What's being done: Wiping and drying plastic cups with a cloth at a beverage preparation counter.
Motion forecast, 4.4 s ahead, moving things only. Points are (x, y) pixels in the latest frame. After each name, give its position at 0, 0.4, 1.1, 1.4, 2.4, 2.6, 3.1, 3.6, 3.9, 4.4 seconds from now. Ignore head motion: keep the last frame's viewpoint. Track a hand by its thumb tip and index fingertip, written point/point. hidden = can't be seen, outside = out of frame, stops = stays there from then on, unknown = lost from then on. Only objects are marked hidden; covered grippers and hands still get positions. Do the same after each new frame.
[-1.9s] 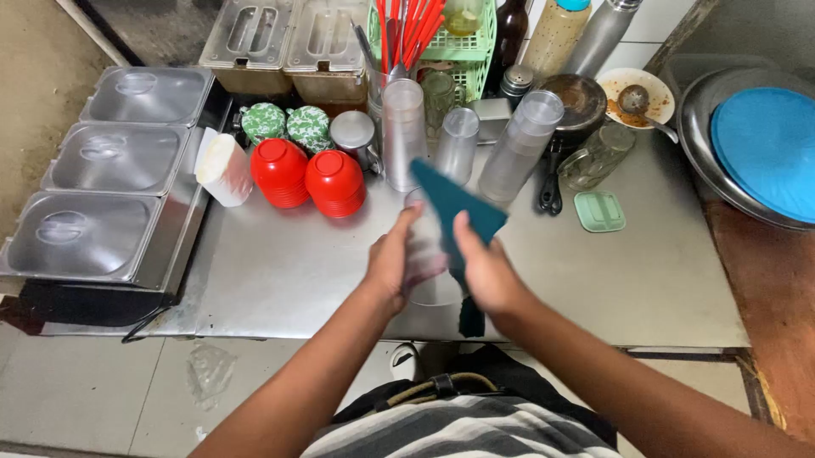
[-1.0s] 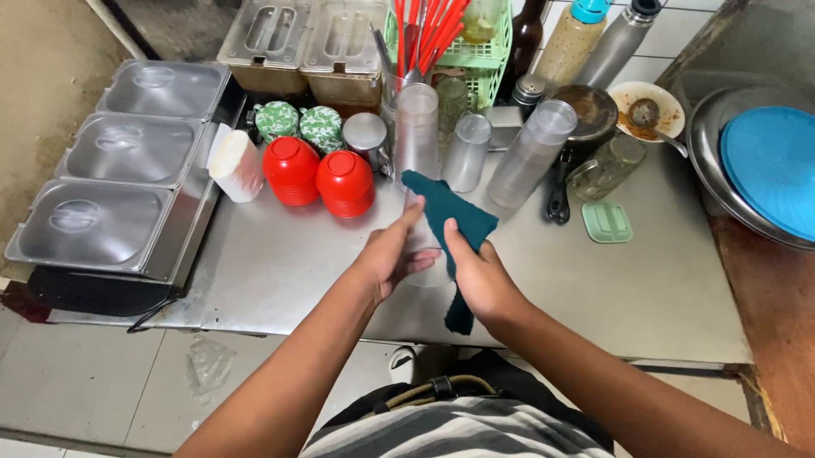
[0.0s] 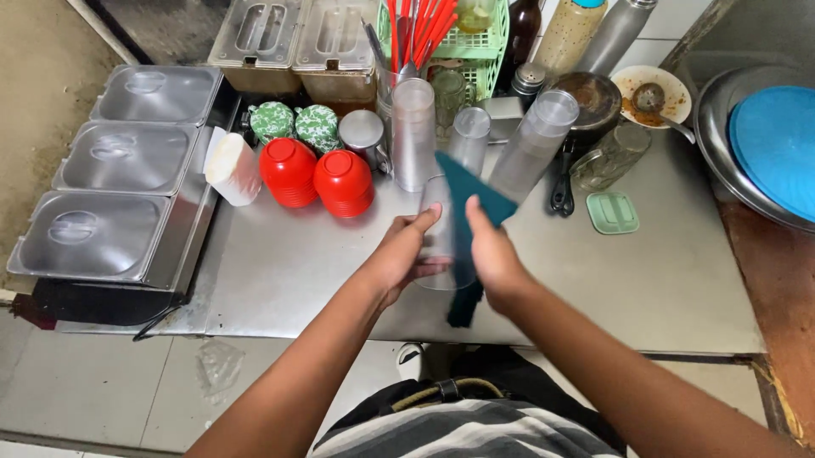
clear plastic cup: (443, 235) (438, 230) (452, 228) (481, 221) (488, 239) (495, 238) (493, 229) (497, 234) (457, 228) (478, 234)
dark teal cloth: (470, 216) (465, 200) (476, 192) (499, 157) (513, 198) (520, 197) (522, 213) (537, 206) (510, 223) (519, 197)
left hand: (431, 205)/(430, 223) (421, 190)/(436, 216) (433, 182)/(446, 198) (481, 171)/(487, 205) (506, 276)/(459, 228) (511, 277)/(470, 228) (510, 267)/(469, 220) (523, 214)/(487, 207) (452, 183)/(462, 199) (477, 182)/(474, 215)
right hand: (477, 199)/(453, 210) (467, 200)/(460, 204) (479, 205)/(464, 206) (502, 156)/(479, 167) (498, 208)/(485, 201) (501, 209)/(487, 210) (508, 202)/(493, 214) (530, 173)/(501, 184) (493, 225)/(477, 221) (503, 190)/(482, 201)

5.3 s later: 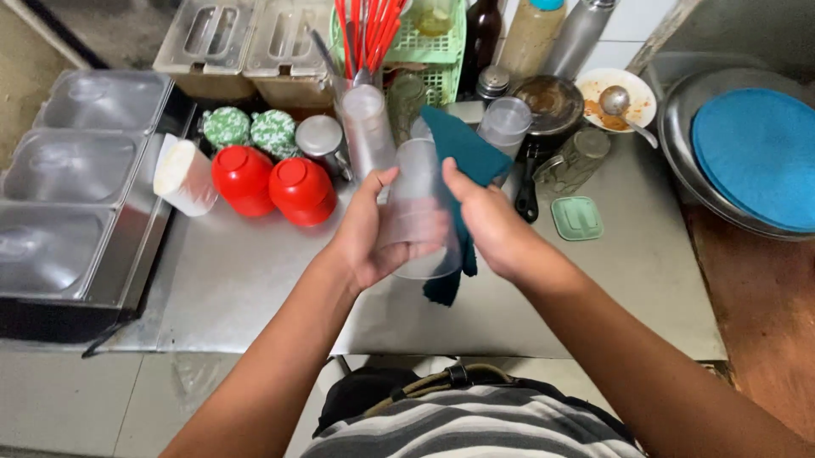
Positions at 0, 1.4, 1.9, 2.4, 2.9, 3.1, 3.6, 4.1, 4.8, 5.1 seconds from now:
clear plastic cup: (419, 210) (386, 213) (403, 154) (414, 184) (413, 185) (413, 165) (403, 193) (400, 209) (399, 203) (380, 173)
dark teal cloth: (466, 172) (467, 207) (478, 238) (465, 248) (453, 249) (456, 244) (449, 257) (456, 238) (441, 223) (429, 201)
left hand: (391, 168)/(436, 202) (376, 180)/(428, 171) (405, 148)/(397, 147) (422, 162)/(459, 181) (418, 182)/(452, 197) (414, 159)/(465, 178) (399, 181)/(445, 197) (405, 185)/(447, 207) (405, 177)/(449, 194) (385, 151)/(424, 161)
right hand: (452, 163)/(429, 175) (438, 248)/(450, 195) (511, 144)/(453, 163) (480, 199)/(448, 198) (447, 261)/(431, 239) (460, 215)/(444, 199) (452, 215)/(427, 218) (439, 274)/(427, 242) (433, 250)/(427, 218) (416, 237)/(415, 200)

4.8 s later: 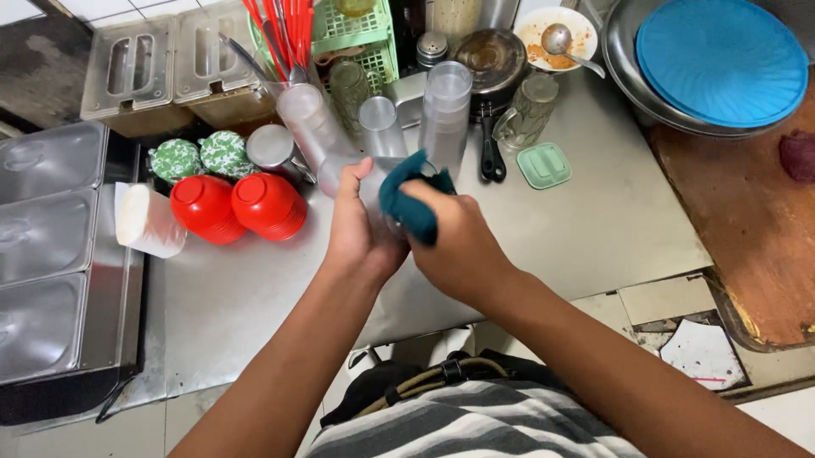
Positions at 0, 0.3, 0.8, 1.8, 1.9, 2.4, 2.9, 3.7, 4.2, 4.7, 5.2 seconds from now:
clear plastic cup: (365, 187) (336, 161) (383, 126) (392, 198) (381, 207) (382, 203) (375, 191) (368, 192) (367, 189) (353, 206) (379, 185)
dark teal cloth: (411, 197) (392, 179) (432, 220) (460, 203) (457, 191) (442, 207) (433, 206) (418, 240) (416, 230) (409, 246) (441, 161)
left hand: (365, 159)/(415, 165) (334, 137)/(378, 138) (384, 124)/(428, 139) (386, 169)/(412, 180) (370, 173)/(405, 181) (386, 179)/(403, 184) (384, 172)/(405, 180) (355, 170)/(398, 175) (347, 167)/(393, 167) (346, 182)/(397, 182) (379, 173)/(388, 177)
right hand: (410, 227)/(396, 196) (388, 219)/(377, 181) (461, 147)/(414, 145) (422, 248)/(413, 208) (432, 245)/(411, 198) (439, 255)/(429, 247) (426, 250)/(419, 247) (417, 203)/(399, 205) (415, 202)/(400, 216) (404, 209)/(390, 213) (449, 197)/(447, 196)

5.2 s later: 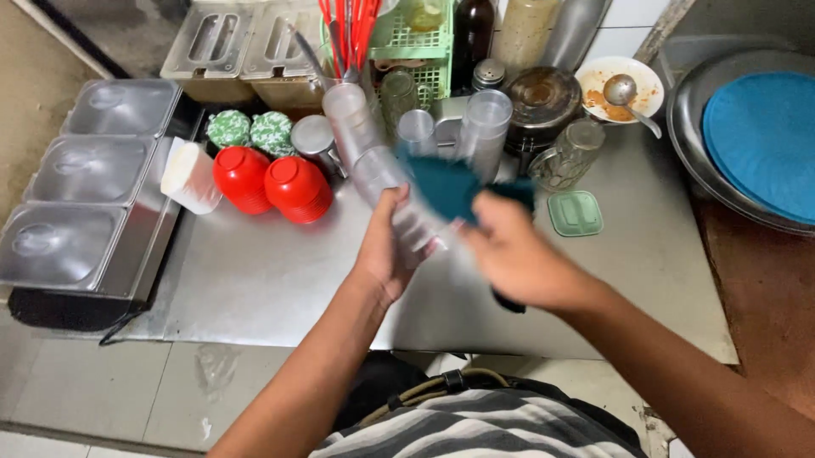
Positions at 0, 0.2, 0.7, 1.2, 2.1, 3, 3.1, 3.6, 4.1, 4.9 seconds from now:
clear plastic cup: (399, 201) (417, 202) (414, 198) (376, 218) (346, 225) (333, 253) (344, 249) (339, 244) (343, 250) (304, 236)
dark teal cloth: (458, 193) (465, 227) (458, 192) (408, 193) (374, 206) (350, 222) (358, 216) (354, 211) (361, 217) (310, 215)
left hand: (399, 190)/(410, 195) (402, 190)/(418, 193) (409, 181)/(428, 190) (378, 200)/(396, 199) (322, 188)/(357, 212) (303, 205)/(341, 217) (318, 199)/(350, 227) (325, 203)/(350, 226) (315, 213)/(349, 232) (282, 203)/(319, 207)
right hand: (456, 229)/(456, 228) (463, 181)/(434, 194) (440, 194)/(424, 194) (391, 213)/(385, 205) (357, 212)/(354, 229) (326, 236)/(332, 237) (340, 206)/(333, 214) (341, 195)/(332, 204) (343, 193)/(339, 203) (289, 214)/(284, 215)

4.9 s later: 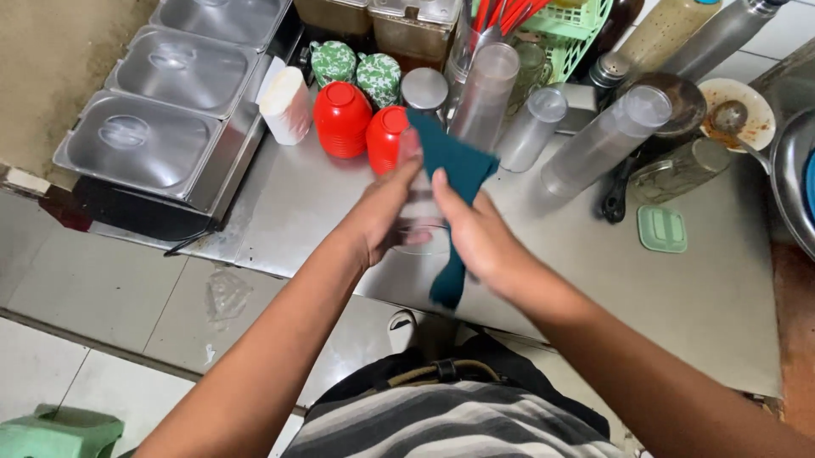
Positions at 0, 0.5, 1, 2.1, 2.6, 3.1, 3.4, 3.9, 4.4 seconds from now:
clear plastic cup: (420, 197) (430, 225) (448, 230) (450, 233) (429, 200) (447, 222) (425, 207) (436, 194) (444, 219)
dark teal cloth: (453, 178) (454, 161) (477, 222) (494, 224) (475, 222) (483, 190) (468, 211) (479, 193) (486, 183)
left hand: (419, 159)/(432, 169) (451, 246)/(417, 202) (463, 277)/(425, 229) (454, 270)/(450, 219) (441, 179)/(440, 189) (446, 174)/(456, 197) (414, 161)/(431, 180) (443, 165)/(441, 175) (433, 179)/(452, 196)
right hand: (441, 173)/(416, 172) (441, 178)/(442, 165) (460, 167)/(473, 194) (485, 158)/(469, 173) (467, 183)/(459, 188) (471, 182)/(457, 202) (459, 213)/(452, 214) (470, 197)/(447, 197) (480, 189)/(459, 192)

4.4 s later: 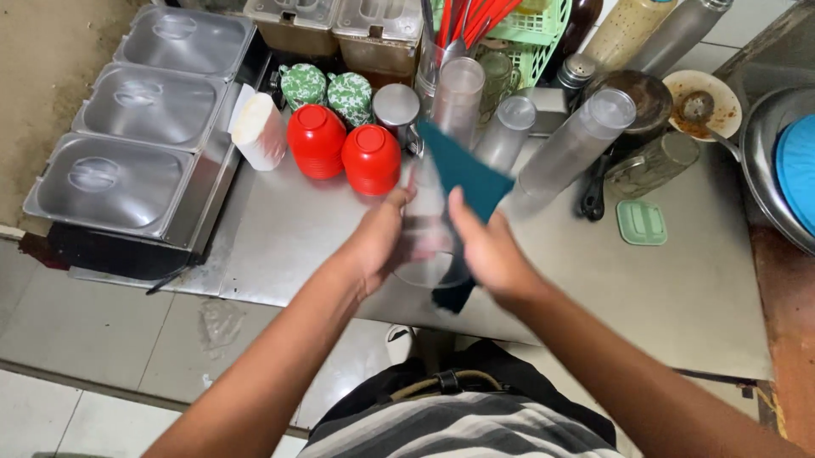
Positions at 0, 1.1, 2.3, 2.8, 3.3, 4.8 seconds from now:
clear plastic cup: (425, 226) (434, 171) (474, 188) (454, 221) (452, 232) (460, 226)
dark teal cloth: (463, 188) (464, 219) (511, 212) (467, 185) (474, 200) (493, 200)
left hand: (411, 189)/(433, 202) (412, 151)/(457, 173) (477, 199)/(432, 160) (434, 173)/(449, 191) (450, 163)/(457, 189) (464, 276)/(441, 205)
right hand: (457, 195)/(438, 199) (441, 227)/(435, 210) (521, 165)/(478, 168) (459, 207)/(463, 172) (467, 207)/(447, 198) (496, 152)/(486, 178)

